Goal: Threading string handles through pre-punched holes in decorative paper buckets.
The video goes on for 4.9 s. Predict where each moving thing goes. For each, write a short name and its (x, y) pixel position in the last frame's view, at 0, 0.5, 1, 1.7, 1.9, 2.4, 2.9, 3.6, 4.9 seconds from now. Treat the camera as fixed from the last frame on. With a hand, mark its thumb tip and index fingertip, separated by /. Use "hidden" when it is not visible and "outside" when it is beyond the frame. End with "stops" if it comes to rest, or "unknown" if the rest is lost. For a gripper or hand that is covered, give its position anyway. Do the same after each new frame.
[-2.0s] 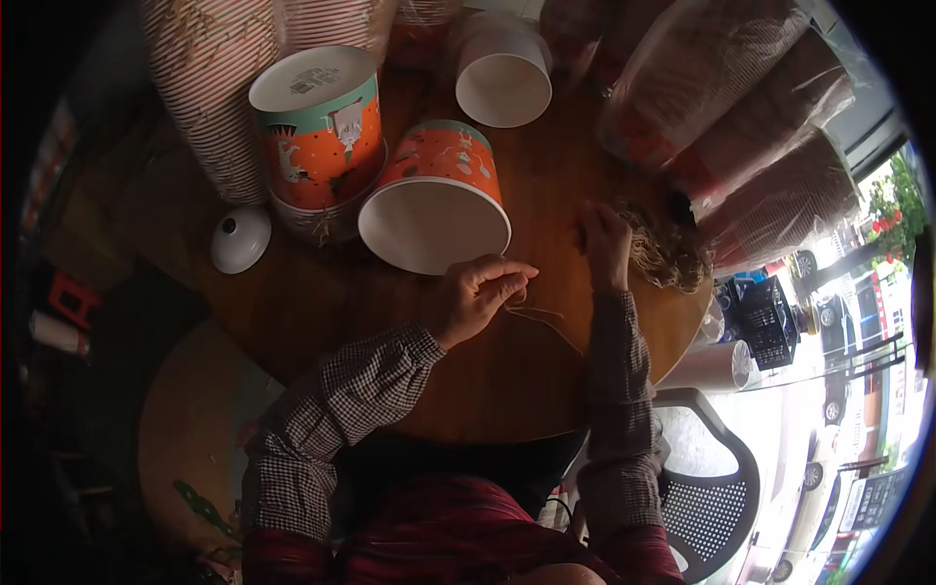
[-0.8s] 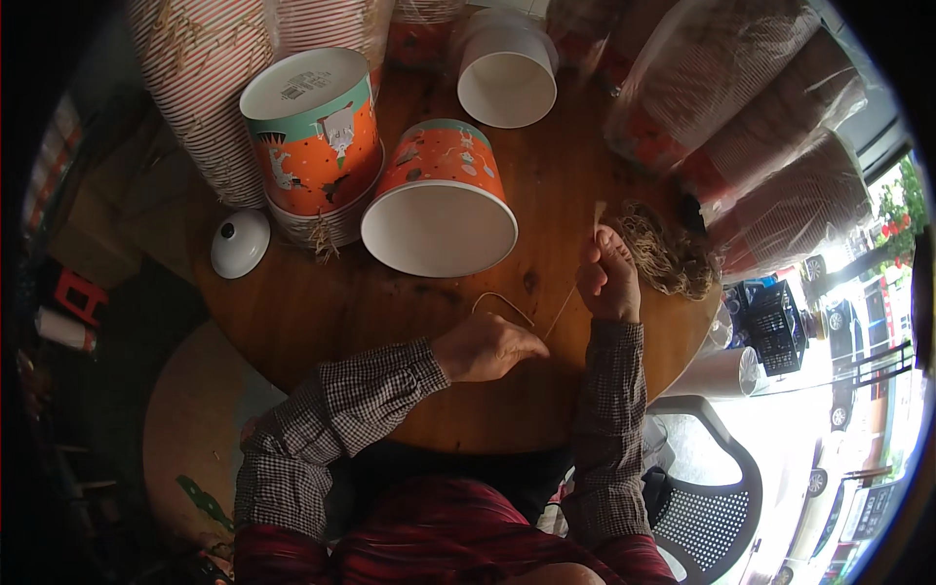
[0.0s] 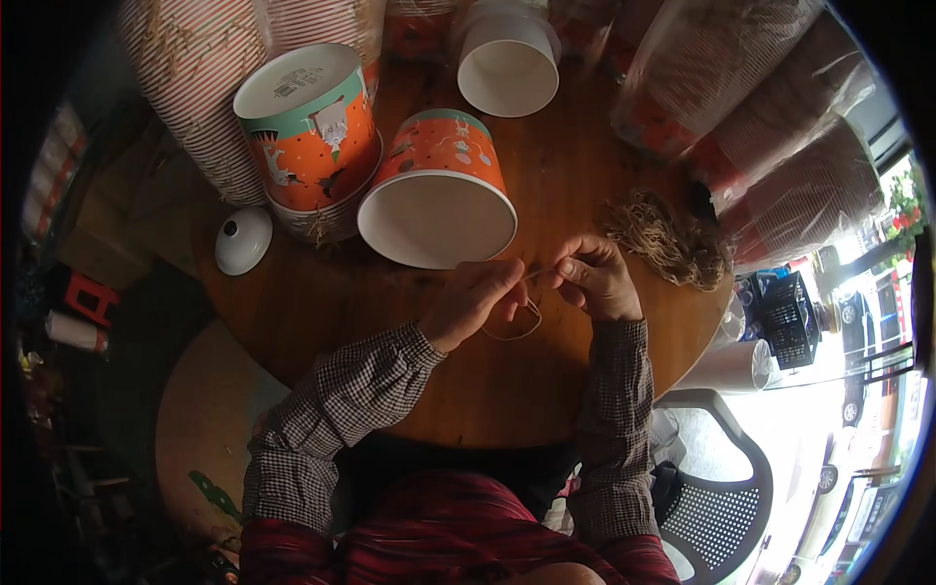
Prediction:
orange paper bucket: (439, 190) (439, 190) (439, 190) (439, 190) (439, 190) (439, 190) (435, 184) (484, 169) (505, 156)
left hand: (516, 256)/(520, 297) (514, 262)/(497, 272) (503, 254)/(494, 251) (503, 248)/(495, 252) (506, 251)/(497, 249) (494, 246)/(493, 242) (514, 249)/(494, 227) (484, 232)/(475, 226) (491, 217)/(486, 205)
right hand: (564, 258)/(556, 258) (522, 263)/(518, 266) (519, 258)/(520, 252) (516, 258)/(516, 255) (522, 257)/(523, 255) (514, 250)/(518, 243) (576, 218)/(572, 220) (538, 228)/(532, 229) (552, 217)/(545, 220)

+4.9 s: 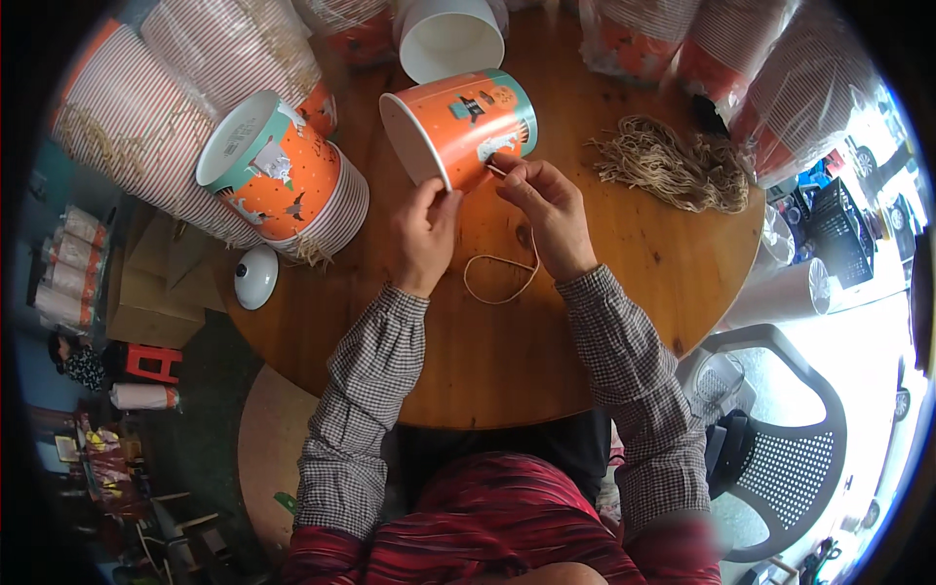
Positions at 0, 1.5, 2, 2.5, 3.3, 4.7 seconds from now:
orange paper bucket: (458, 129) (446, 141) (472, 140) (478, 142) (449, 138) (442, 147)
piece of twine: (500, 301) (500, 300) (496, 296) (494, 296) (491, 290) (479, 288)
left hand: (459, 193)/(452, 182) (427, 192)/(424, 163) (448, 201)/(450, 170) (449, 209)/(444, 173) (452, 205)/(446, 171) (458, 209)/(442, 207)
right hand: (515, 175)/(511, 179) (497, 185)/(493, 189) (484, 205)/(481, 207) (471, 220)/(475, 215) stops

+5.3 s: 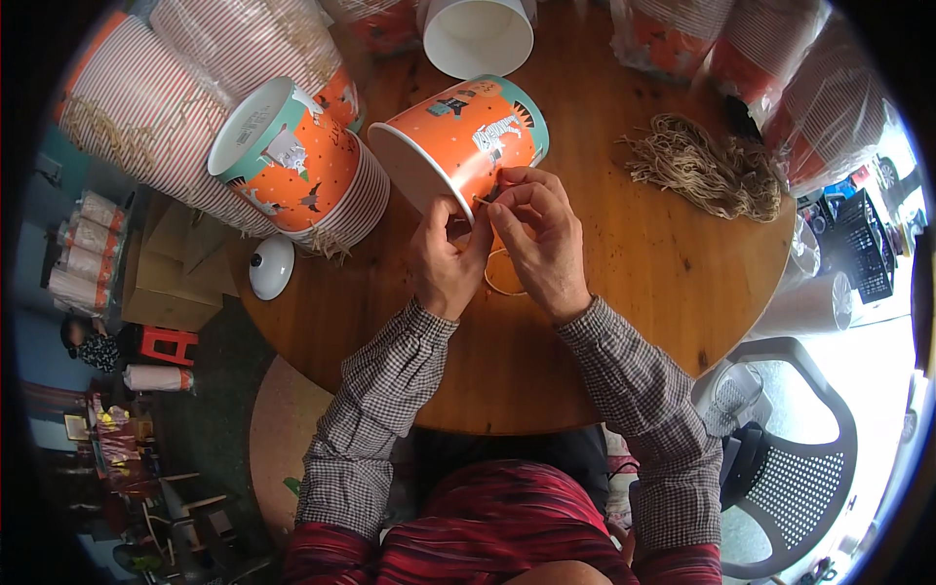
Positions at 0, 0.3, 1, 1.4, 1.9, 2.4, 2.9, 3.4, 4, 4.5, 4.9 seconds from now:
orange paper bucket: (461, 142) (451, 149) (405, 186) (407, 180) (421, 159) (420, 146) (438, 136) (435, 142) (425, 141) (439, 140) (437, 139)
piece of twine: (502, 291) (510, 294) (501, 296) (508, 295) (507, 297) (521, 253) (527, 266) (525, 267) (516, 270) (530, 248) (529, 251)
left hand: (490, 209)/(473, 203) (499, 220)/(480, 187) (478, 212)/(470, 203) (496, 224)/(492, 217) (501, 224)/(498, 218) (513, 171)/(515, 162) (518, 183)/(526, 166) (517, 188)/(523, 179) (511, 180)/(511, 168) (515, 184)/(515, 181) (507, 179)/(510, 179)
right hand: (497, 209)/(500, 203) (499, 208)/(505, 199) (505, 222)/(502, 191) (507, 214)/(512, 205) (513, 199)/(522, 195) (521, 189)/(518, 181) (545, 188)/(538, 179) (551, 174)/(547, 164) (533, 181)/(532, 188) (546, 171)/(545, 167) (539, 189)/(542, 169)

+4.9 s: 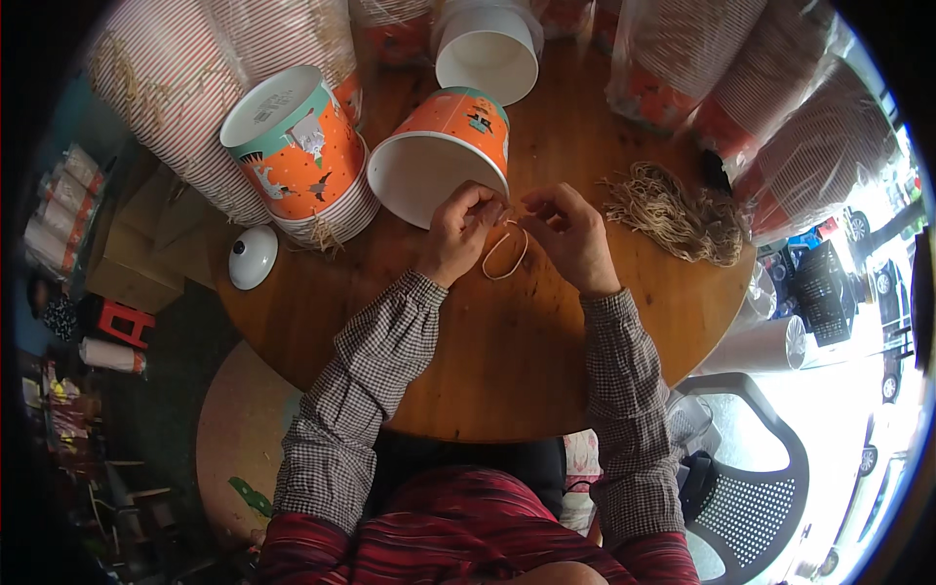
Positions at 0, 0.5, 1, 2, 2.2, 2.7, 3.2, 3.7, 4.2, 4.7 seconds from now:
left hand: (498, 203)/(500, 203) (507, 208)/(505, 201) (490, 190)/(502, 201) (510, 206)/(514, 206) (506, 205)/(509, 205) (509, 207)/(510, 205) (505, 203)/(503, 203) (508, 216)/(507, 207) (507, 220)/(507, 214) (508, 210)/(518, 210)
right hand: (528, 216)/(533, 199) (532, 208)/(534, 202) (534, 211)/(535, 206) (522, 210)/(521, 209) (520, 213)/(524, 212) (527, 211)/(530, 211) (520, 219)/(524, 215) (522, 218)/(523, 216) (521, 222)/(522, 217) (521, 211)/(521, 208)

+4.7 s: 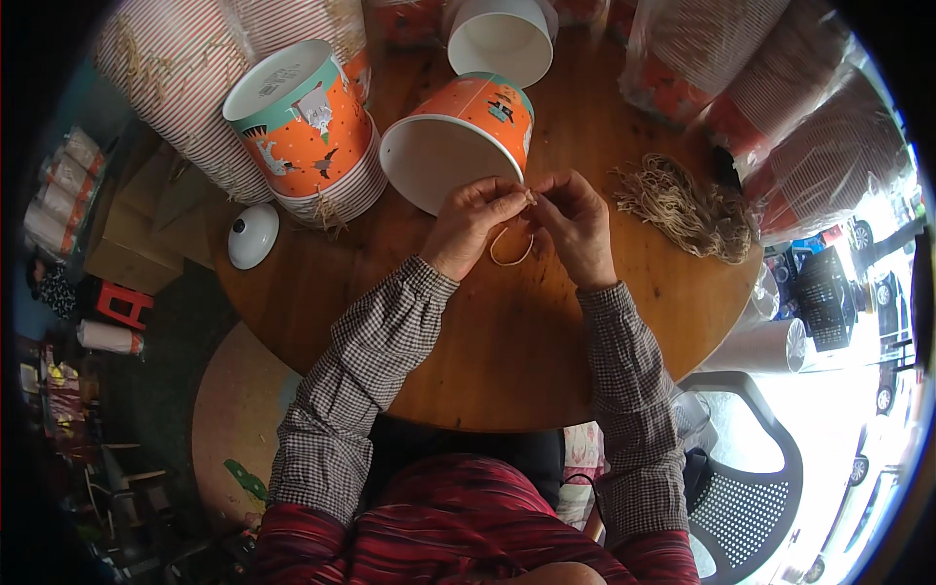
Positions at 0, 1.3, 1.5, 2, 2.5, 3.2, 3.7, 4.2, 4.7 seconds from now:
orange paper bucket: (458, 142) (443, 137) (445, 137) (443, 137) (446, 146) (448, 149) (529, 139) (547, 141) (479, 112)
piece of twine: (518, 259) (514, 259) (514, 260) (502, 259) (503, 262) (494, 257) (494, 259) (483, 255) (463, 266)
left hand: (519, 194)/(530, 195) (499, 189)/(498, 187) (494, 187)/(492, 187) (481, 181)/(479, 180) (506, 205)/(517, 213) (511, 203)/(515, 213) (510, 196)/(520, 206) (500, 193)/(507, 195) (465, 171)/(455, 169)
right hand: (532, 196)/(532, 193) (534, 191)/(531, 195) (535, 192)/(533, 198) (533, 195)/(530, 202) (528, 217)/(527, 218) (465, 314)/(456, 304) (471, 314)/(463, 301) (463, 317)/(457, 301) (462, 312)/(457, 294)

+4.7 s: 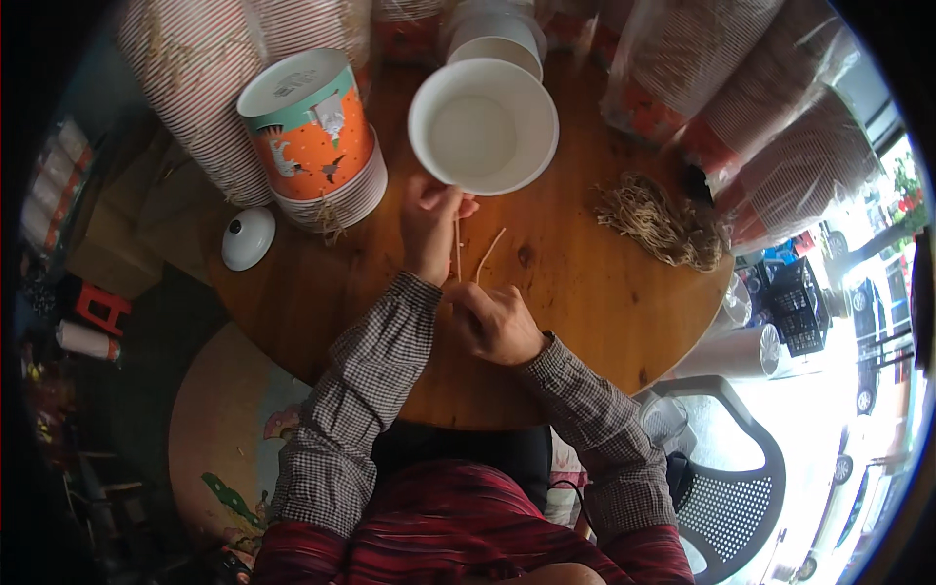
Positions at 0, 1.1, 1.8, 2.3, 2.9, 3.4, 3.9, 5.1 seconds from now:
orange paper bucket: (483, 129) (476, 167) stops
piece of twine: (461, 271) (496, 203) (511, 174) (524, 182) stops
left hand: (461, 184)/(452, 181) (442, 198)/(447, 198) (532, 242)/(529, 243) (523, 232)/(520, 240) (520, 230)/(516, 235) (512, 217)/(505, 246) (515, 228)/(508, 232) (513, 233)/(511, 227)
right hand: (459, 314)/(455, 296) (589, 219)/(585, 212) (599, 211)/(600, 204) (532, 236)/(526, 238) (527, 238)/(521, 236) (535, 233)/(532, 236) stops

